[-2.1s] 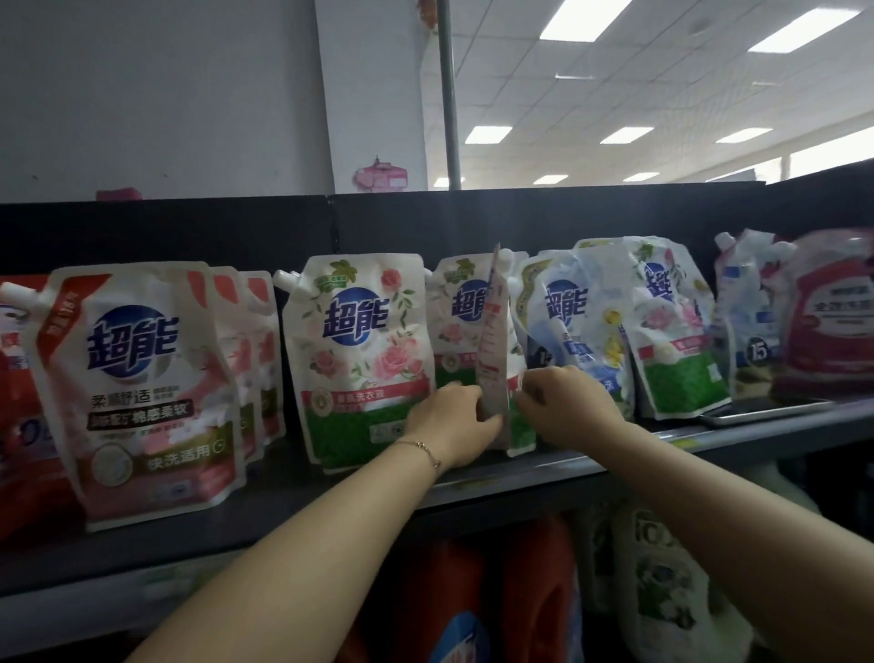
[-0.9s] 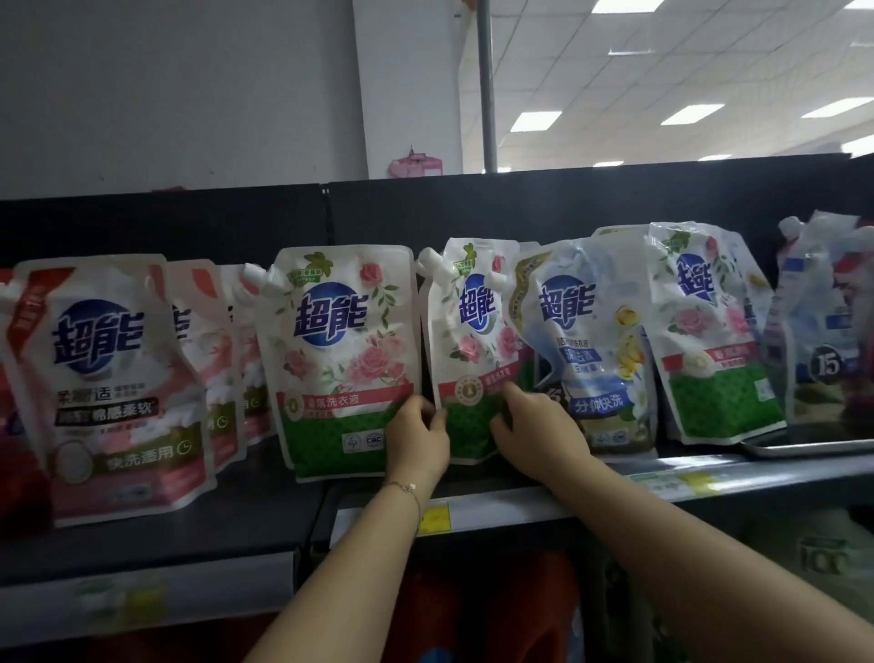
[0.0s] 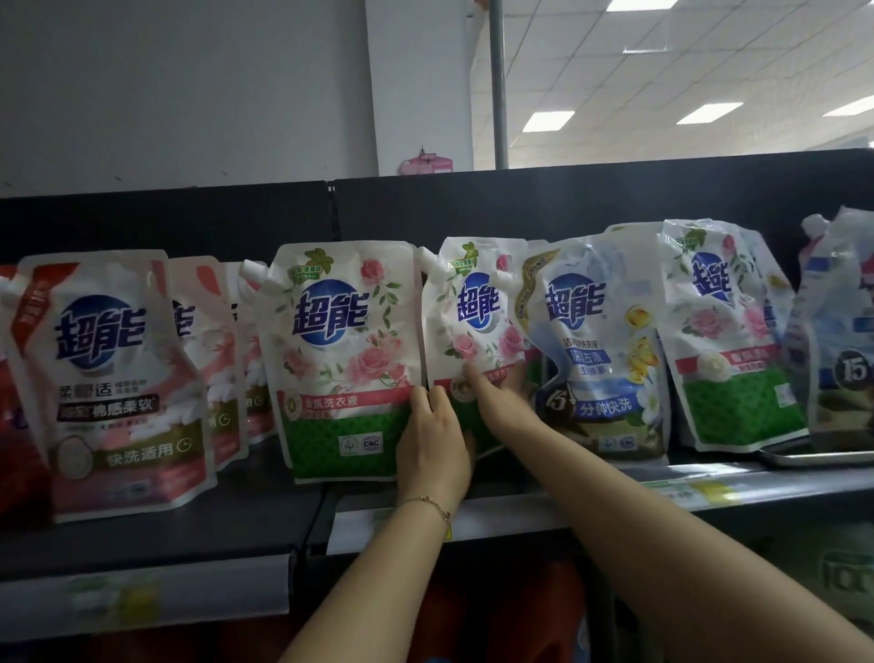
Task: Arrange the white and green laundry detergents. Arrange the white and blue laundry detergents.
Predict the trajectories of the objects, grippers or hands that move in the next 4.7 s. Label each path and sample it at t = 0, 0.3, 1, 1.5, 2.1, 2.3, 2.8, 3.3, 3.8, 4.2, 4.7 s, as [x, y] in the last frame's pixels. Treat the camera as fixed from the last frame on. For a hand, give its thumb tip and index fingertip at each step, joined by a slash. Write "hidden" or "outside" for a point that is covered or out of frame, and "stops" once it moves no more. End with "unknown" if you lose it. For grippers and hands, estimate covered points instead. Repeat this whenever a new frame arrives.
white and blue detergent pouch: [595, 349] [595, 349] [602, 351] [637, 343] [627, 352] stops
left hand: [465, 424]/[444, 387] [479, 441]/[450, 367] [506, 456]/[449, 371] [505, 455]/[449, 377] [506, 454]/[450, 370] [510, 456]/[456, 373] [499, 444]/[463, 378] [511, 423]/[506, 409] [562, 412]/[556, 394] [603, 391]/[595, 402] [680, 327]/[681, 347]
right hand: [457, 359]/[509, 354] [447, 377]/[516, 360] [514, 362]/[513, 375] [570, 357]/[562, 375] [481, 409]/[501, 384] [479, 418]/[521, 364] [498, 405]/[533, 363] [529, 403]/[539, 409] [593, 391]/[611, 413] [633, 375]/[663, 400] [722, 346]/[747, 370]

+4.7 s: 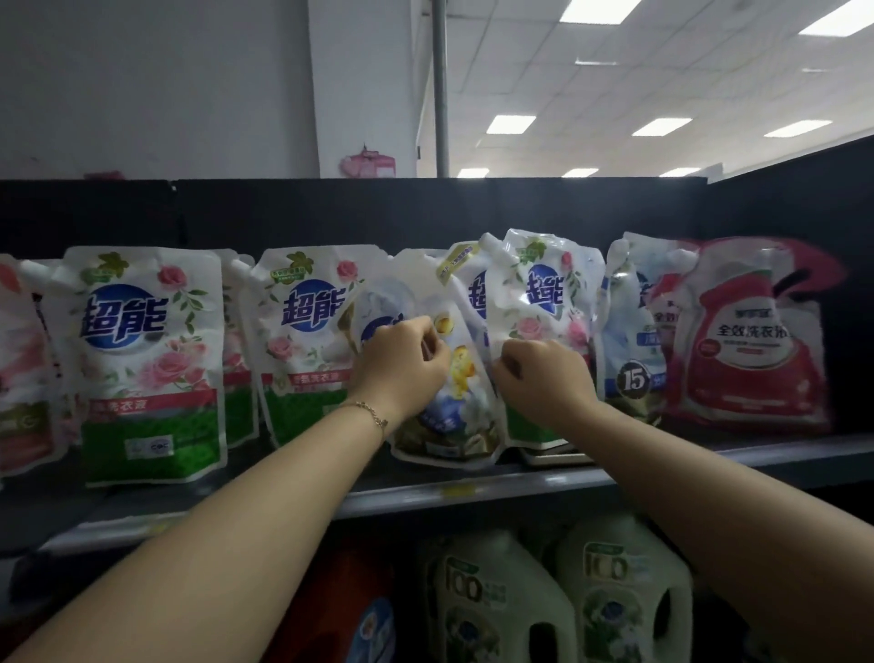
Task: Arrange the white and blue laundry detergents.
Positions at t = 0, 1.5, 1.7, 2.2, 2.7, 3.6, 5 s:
white and green rose-print detergent pouch: [546, 335] [557, 282] [553, 259] [508, 241] [384, 282] [302, 366] [291, 356]
left hand: [443, 339]/[437, 357] [514, 217]/[516, 228] [503, 190]/[505, 204] [441, 155]/[437, 159] [270, 200]/[279, 212] [232, 336]/[194, 298] [294, 456]/[282, 369]
right hand: [496, 355]/[515, 378] [563, 323]/[575, 294] [570, 298]/[584, 269] [567, 254]/[537, 277] [450, 273]/[452, 306] [337, 372]/[371, 370] [303, 446]/[310, 350]

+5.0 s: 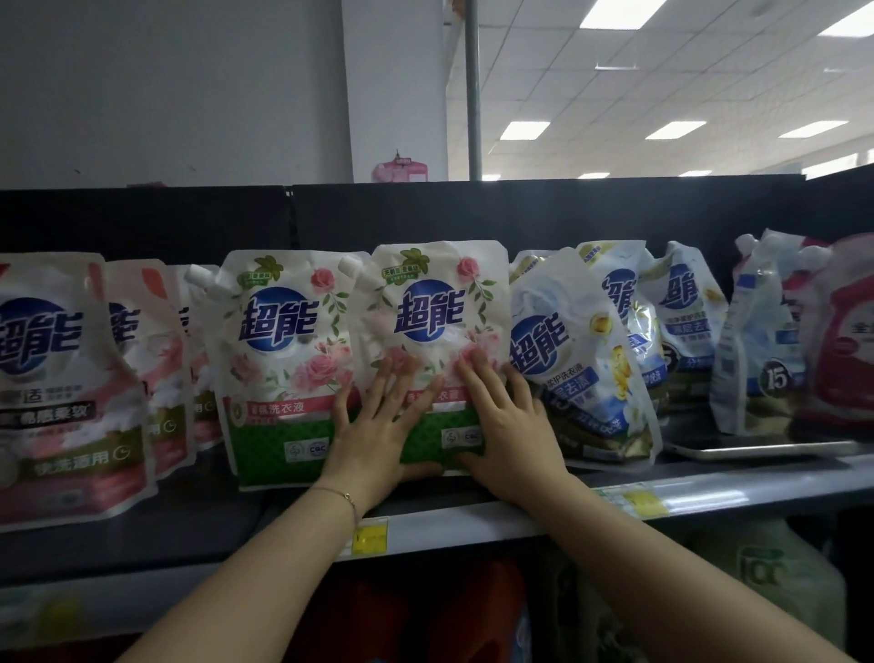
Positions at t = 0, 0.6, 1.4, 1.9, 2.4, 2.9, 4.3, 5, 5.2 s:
white and blue detergent pouch: [576, 362] [570, 357] [579, 353] [602, 353] [648, 348] [667, 348] [637, 352] [615, 351] [610, 354]
left hand: [446, 459]/[437, 371] [541, 424]/[524, 418] [646, 422]/[526, 357] [635, 407]/[529, 354] [672, 421]/[578, 356] [622, 343]/[606, 353] [541, 390]/[518, 400] [549, 352]/[544, 380] [542, 357]/[535, 368]
right hand: [455, 450]/[464, 352] [561, 374]/[581, 329] [625, 305]/[621, 309] [678, 304]/[668, 317] [718, 296]/[707, 307] [694, 326]/[698, 314] [633, 424]/[684, 332] [607, 428]/[662, 335] [610, 426]/[641, 340]

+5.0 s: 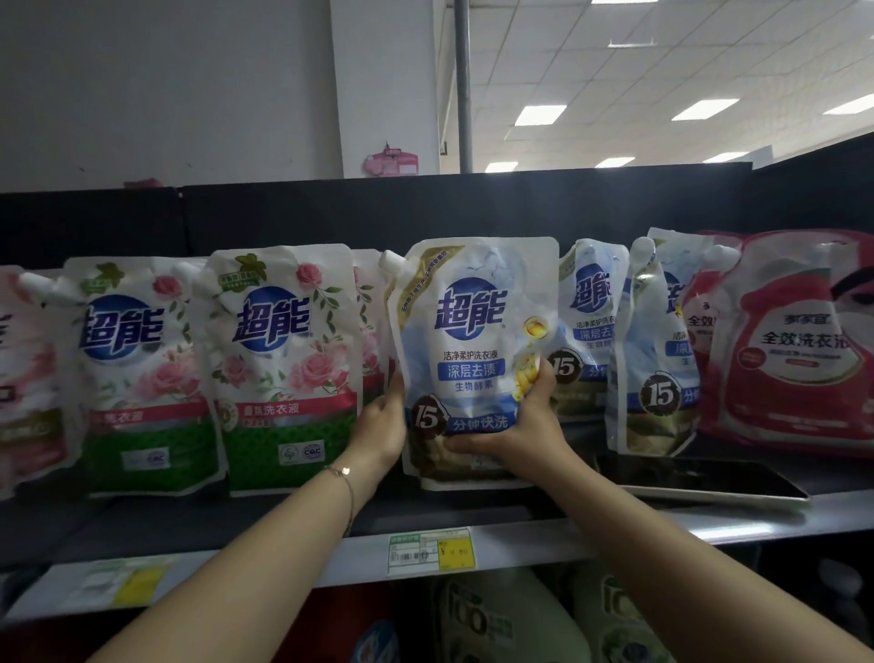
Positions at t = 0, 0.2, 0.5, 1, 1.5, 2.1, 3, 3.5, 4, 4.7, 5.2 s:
white and blue detergent pouch: [472, 362] [461, 365] [464, 363] [461, 364] [453, 363] [456, 360] [450, 353] stops
left hand: [399, 363]/[415, 389] [385, 368]/[400, 377] [419, 381]/[402, 381] [426, 370]/[378, 352] [481, 417]/[445, 333] [455, 482]/[459, 357] [443, 467]/[448, 349] [477, 450]/[479, 427] [595, 437]/[594, 418] [641, 409]/[630, 403] [616, 404]/[610, 394]
right hand: [447, 445]/[526, 345] [435, 446]/[505, 350] [465, 420]/[498, 368] [457, 419]/[464, 383] [464, 418]/[493, 386] [469, 485]/[471, 355] [461, 469]/[467, 348] [519, 429]/[520, 400] [616, 414]/[631, 414] [689, 379]/[693, 367] [666, 373]/[671, 365]

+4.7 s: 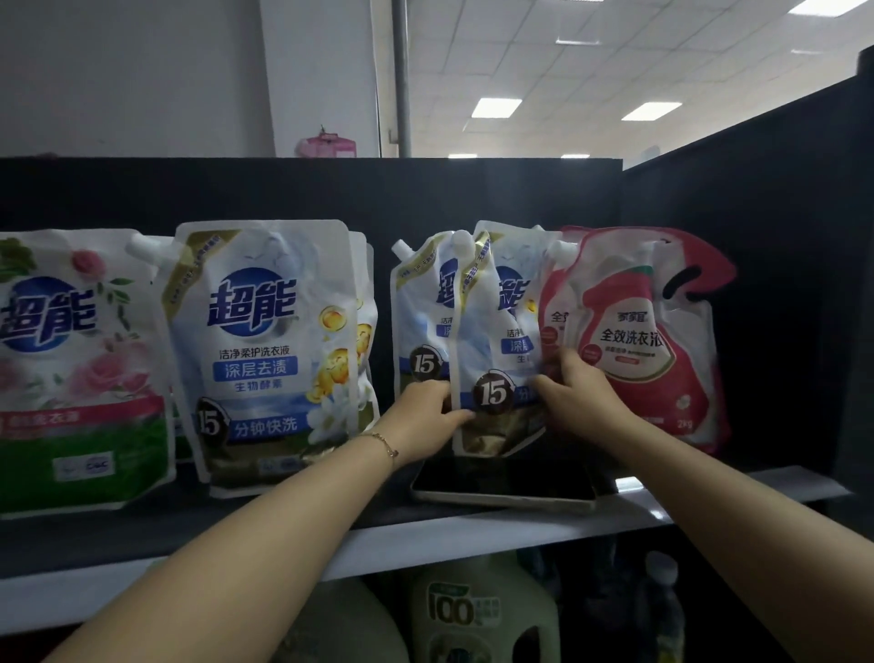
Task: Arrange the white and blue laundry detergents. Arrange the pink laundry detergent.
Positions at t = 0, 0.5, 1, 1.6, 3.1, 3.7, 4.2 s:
white and blue detergent pouch: [500, 349] [489, 345] [482, 341] [463, 341] [467, 341] stops
left hand: [477, 408]/[473, 402] [458, 403]/[458, 392] [405, 381]/[416, 400] [447, 400]/[396, 362] [454, 422]/[417, 367] [504, 380]/[499, 379] [640, 367]/[573, 342]
right hand: [528, 377]/[539, 363] [508, 371]/[520, 362] [506, 391]/[517, 362] [488, 416]/[500, 356] [491, 417]/[520, 349] [569, 377]/[583, 390] [654, 348]/[678, 347]

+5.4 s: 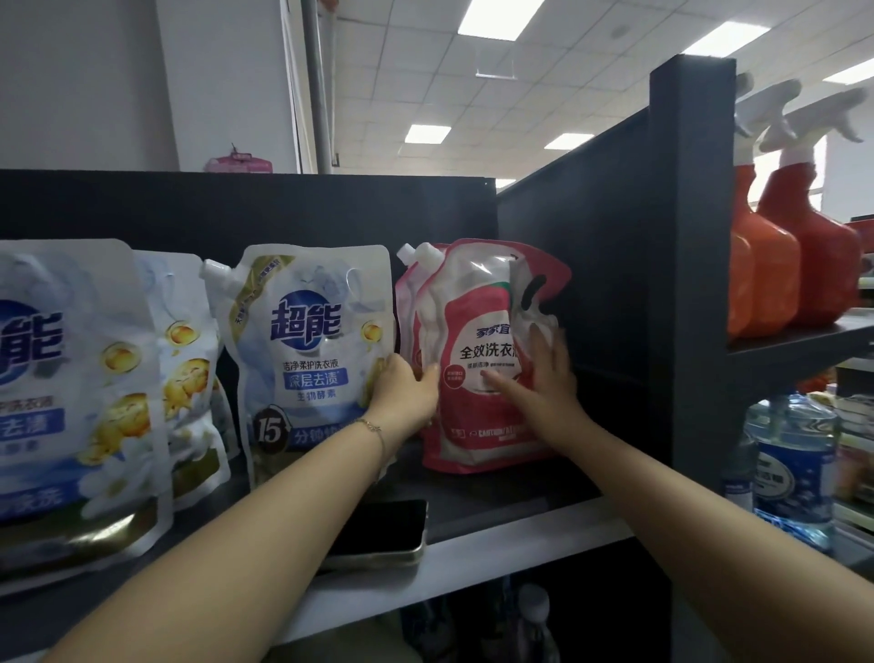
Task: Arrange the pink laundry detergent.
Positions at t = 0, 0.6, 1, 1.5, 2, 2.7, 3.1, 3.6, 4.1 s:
pink detergent pouch with handle: [492, 358] [493, 358] [492, 351] [477, 356] [473, 351] [465, 347] [467, 352] stops
left hand: [434, 359]/[422, 373] [420, 335]/[418, 343] [412, 329]/[414, 345] [399, 335]/[394, 350] [500, 461]/[508, 373] [475, 435]/[495, 335] [451, 438]/[475, 366] [281, 406]/[263, 404] [298, 456]/[267, 427]
right hand: [487, 369]/[531, 317] [543, 314]/[541, 318] [557, 304]/[555, 309] [545, 314]/[544, 320] [513, 468]/[511, 342] [512, 425]/[499, 339] [489, 425]/[502, 364] [364, 430]/[370, 396] [340, 472]/[354, 356]

